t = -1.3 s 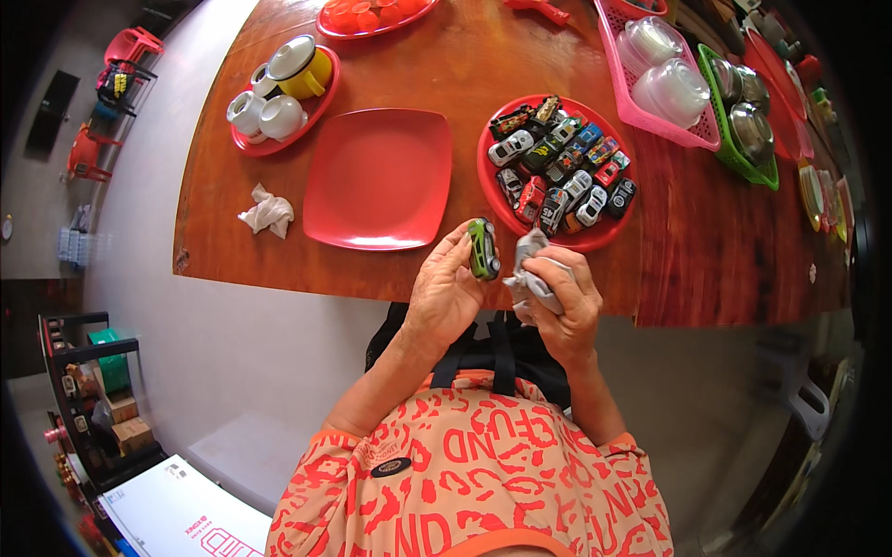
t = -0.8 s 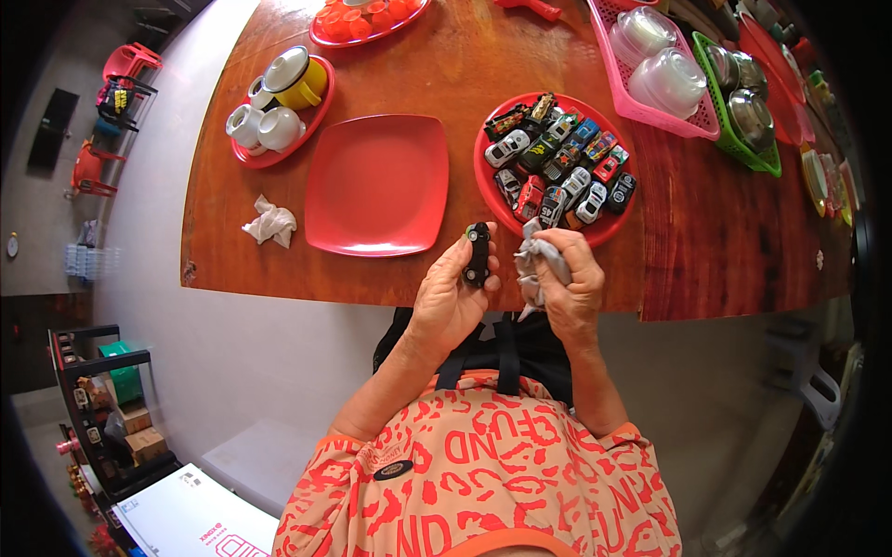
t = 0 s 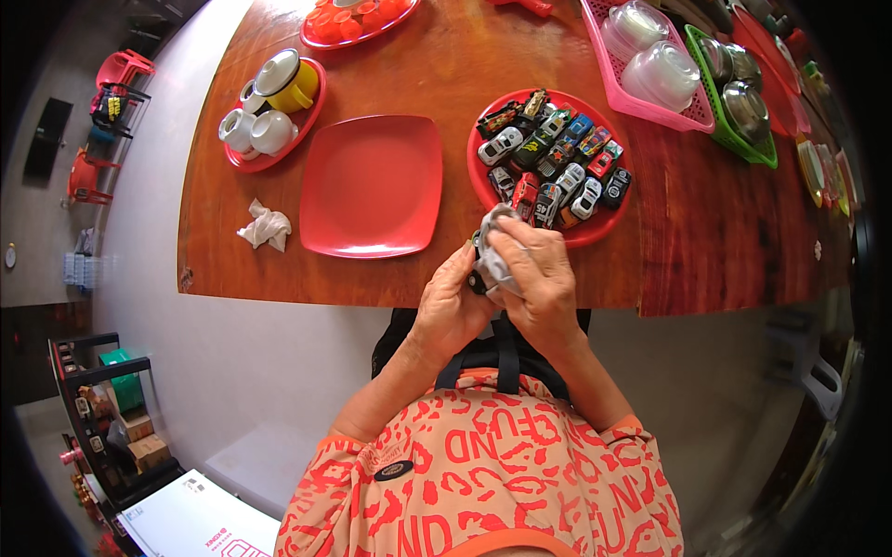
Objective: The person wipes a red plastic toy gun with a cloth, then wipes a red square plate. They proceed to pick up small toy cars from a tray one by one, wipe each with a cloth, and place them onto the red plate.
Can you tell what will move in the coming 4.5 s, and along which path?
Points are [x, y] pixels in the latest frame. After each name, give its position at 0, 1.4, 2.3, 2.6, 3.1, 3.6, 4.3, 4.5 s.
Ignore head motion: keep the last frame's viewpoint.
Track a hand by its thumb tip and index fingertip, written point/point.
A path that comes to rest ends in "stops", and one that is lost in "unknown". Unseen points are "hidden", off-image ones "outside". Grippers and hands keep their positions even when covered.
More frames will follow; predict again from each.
green toy car: [477, 267] [480, 273] [497, 274] [508, 278] [491, 251] [497, 248] [494, 271] [492, 252]
crumpled grey cloth: [495, 251] [506, 260] [531, 266] [547, 263] [512, 271] [520, 267] [523, 264] [571, 257]
left hand: [461, 245]/[490, 230] [504, 285]/[478, 218] [508, 286]/[487, 226] [509, 289]/[500, 227] [463, 234]/[502, 225] [490, 250]/[502, 224] [508, 281]/[495, 224] [502, 268]/[491, 231]
right hand: [499, 277]/[498, 235] [507, 287]/[504, 255] [529, 283]/[519, 257] [543, 285]/[530, 251] [509, 288]/[498, 255] [518, 289]/[508, 246] [525, 286]/[515, 256] [564, 275]/[560, 234]

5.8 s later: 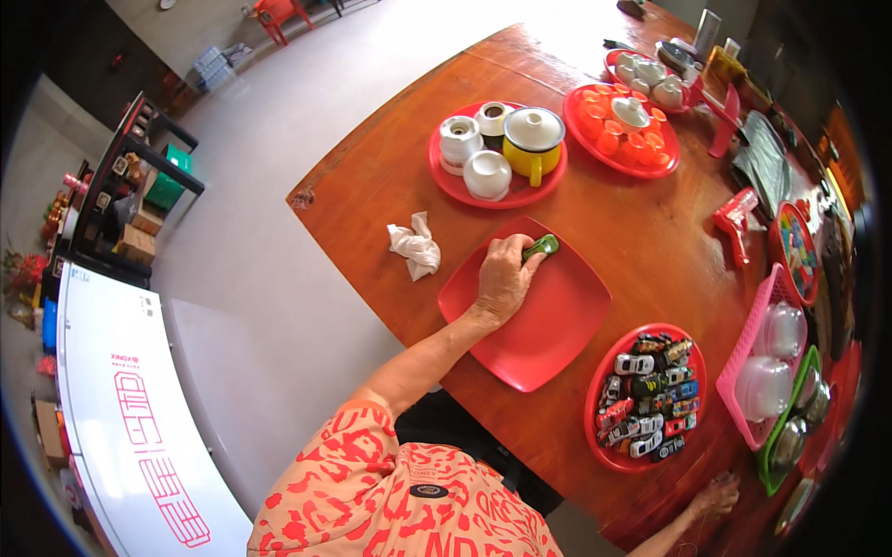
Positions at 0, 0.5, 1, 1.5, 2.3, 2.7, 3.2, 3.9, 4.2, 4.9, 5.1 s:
crumpled grey cloth: [695, 490] [729, 488] stops
crumpled white cloth: [415, 246] [415, 246] [444, 259] [565, 421] [540, 427] [540, 431] [541, 460] [577, 470] [604, 470] [632, 462] [610, 468]
black and white number 45 toy car: [623, 430] [623, 430] [623, 430] [623, 430] [623, 430] [623, 430] [623, 427] [597, 440] [576, 465] [572, 468] [571, 454]
left hand: [541, 257]/[529, 245] [477, 241]/[457, 218] [443, 258]/[445, 257] [561, 386]/[564, 373] [580, 308]/[579, 285] [636, 345]/[633, 317] [609, 436]/[611, 414] [588, 427]/[603, 420] [571, 472]/[604, 425] [560, 481]/[594, 444] [569, 467]/[593, 430]
right hand: [728, 475]/[739, 476] [739, 492]/[748, 495] [716, 500]/[737, 498] [568, 427]/[587, 405] [538, 432]/[552, 413] [537, 435]/[550, 419] [540, 459]/[553, 448] [568, 456]/[598, 454] [594, 458]/[613, 449] [619, 446]/[639, 444] [601, 457]/[624, 451]

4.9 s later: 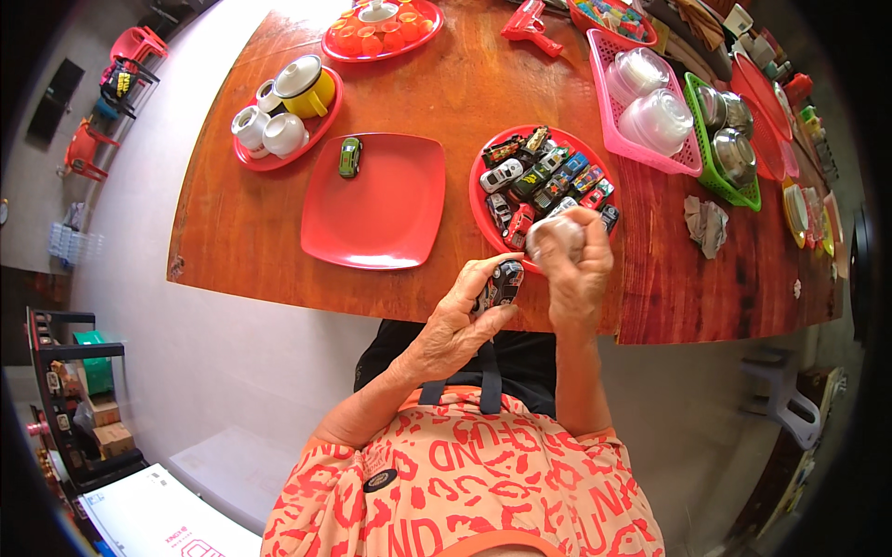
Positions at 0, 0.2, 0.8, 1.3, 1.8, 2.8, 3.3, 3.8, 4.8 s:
crumpled white cloth: [553, 238] [528, 252] [493, 278] [495, 254] [475, 257] [460, 310] [487, 255] [467, 310] [500, 255]
black and white number 45 toy car: [502, 285] [490, 275] [483, 299] [472, 274] [464, 253] [455, 259] [466, 266] [464, 263] [473, 274]
left hand: [511, 311]/[511, 257] [506, 292]/[502, 248] [502, 312]/[503, 246] [492, 304]/[483, 235] [429, 253]/[477, 224] [428, 248]/[468, 231] [444, 251]/[477, 237] [440, 247]/[467, 237] [489, 291]/[486, 259]
right hand: [532, 238]/[550, 223] [517, 255]/[533, 232] [495, 281]/[492, 266] [492, 266]/[490, 233] [471, 280]/[461, 245] [471, 324]/[454, 301] [491, 264]/[488, 236] [478, 316]/[465, 295] [502, 262]/[503, 240]

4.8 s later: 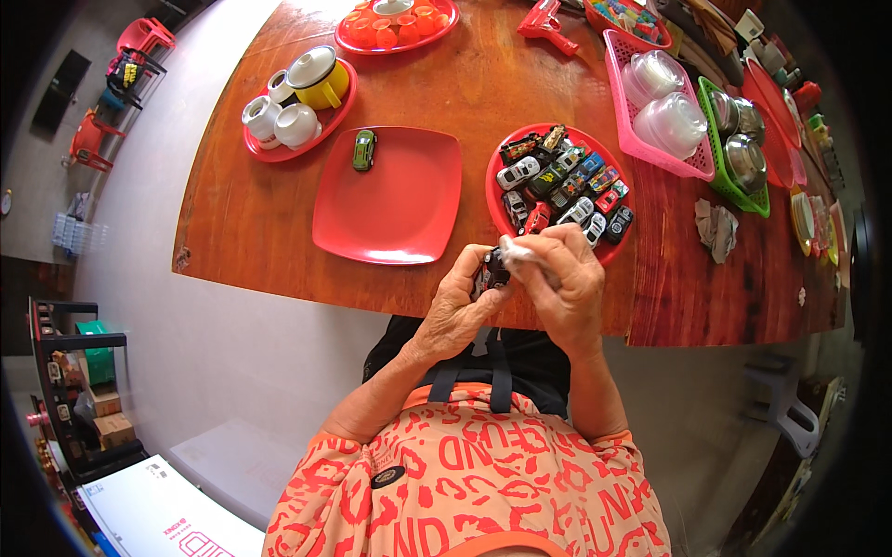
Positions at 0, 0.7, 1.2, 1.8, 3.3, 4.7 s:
crumpled white cloth: [519, 253] [504, 251] [511, 287] [530, 278] [501, 297] [536, 257]
black and white number 45 toy car: [491, 272] [492, 277] [480, 255] [486, 255] [506, 271] [506, 286]
left hand: [506, 289]/[503, 257] [476, 245]/[508, 233] [474, 245]/[482, 226] [469, 247]/[477, 224] [486, 263]/[495, 246] [491, 273]/[512, 267]
right hand: [520, 261]/[523, 239] [501, 269]/[500, 244] [512, 303]/[507, 283] [523, 295]/[528, 265] [517, 295]/[511, 280] [538, 268]/[539, 253]

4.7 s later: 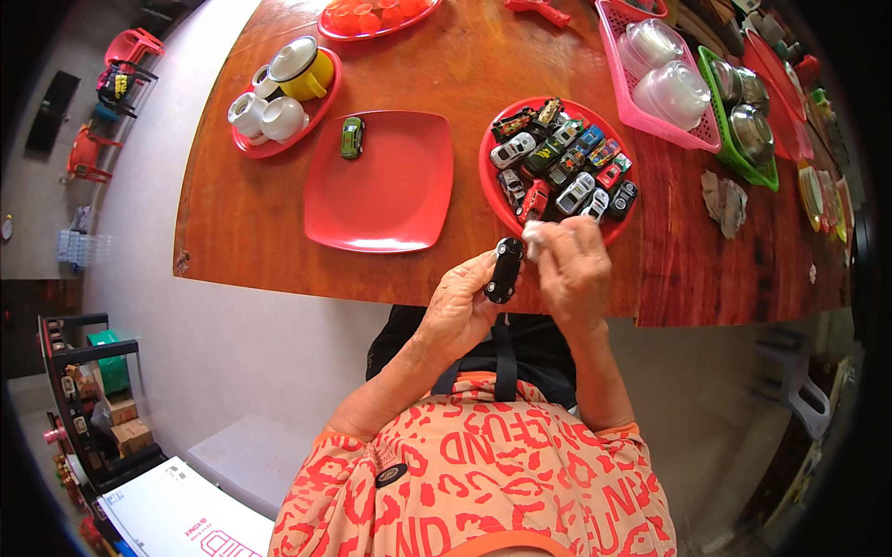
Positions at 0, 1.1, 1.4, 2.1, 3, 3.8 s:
crumpled white cloth: [534, 238] [519, 281] [527, 276] [520, 255] [526, 257] [509, 260]
black and white number 45 toy car: [505, 270] [500, 261] [500, 260] [506, 281] [502, 253] [489, 249]
left hand: [487, 257]/[510, 250] [486, 252]/[503, 235] [483, 250]/[505, 229] [495, 259]/[515, 243] [481, 245]/[497, 228] [486, 246]/[484, 226]
right hand: [538, 249]/[537, 233] [527, 295]/[515, 270] [538, 290]/[525, 263] [536, 275]/[525, 248] [530, 274]/[522, 251] [513, 278]/[508, 247]

